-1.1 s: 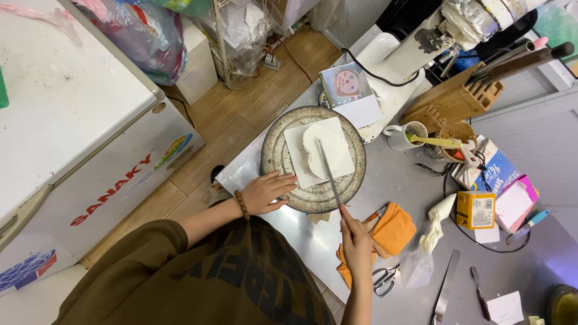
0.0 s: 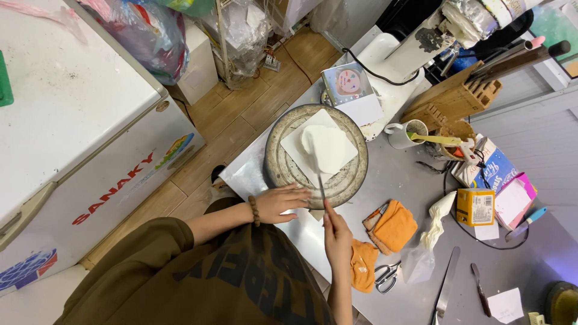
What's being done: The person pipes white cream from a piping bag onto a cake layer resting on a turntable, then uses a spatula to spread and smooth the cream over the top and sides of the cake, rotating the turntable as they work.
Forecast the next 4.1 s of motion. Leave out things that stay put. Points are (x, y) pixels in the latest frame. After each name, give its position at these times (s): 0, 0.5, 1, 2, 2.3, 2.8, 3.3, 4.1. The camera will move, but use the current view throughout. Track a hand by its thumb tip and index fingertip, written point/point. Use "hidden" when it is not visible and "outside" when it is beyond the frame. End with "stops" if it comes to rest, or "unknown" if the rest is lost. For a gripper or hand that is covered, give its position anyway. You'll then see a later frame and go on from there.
long icing spatula with dark handle: (321, 182) (327, 197) (369, 174) (230, 145) (237, 134) (243, 127) (241, 125) (237, 112)
piping bag of white cream: (432, 233) (432, 233) (432, 233) (439, 248) (398, 224) (389, 212) (393, 211) (399, 219)
left hand: (296, 216)/(306, 203) (284, 186)/(285, 167) (319, 230)/(311, 226) (266, 186)/(272, 195) (271, 177)/(280, 181) (272, 177)/(281, 184) (272, 174)/(280, 181) (269, 163)/(277, 170)
right hand: (329, 217)/(331, 201) (330, 220)/(332, 204) (345, 205)/(350, 196) (445, 241)/(439, 229) (409, 215)/(387, 214) (394, 199)/(372, 202) (397, 199)/(374, 203) (417, 215)/(396, 213)

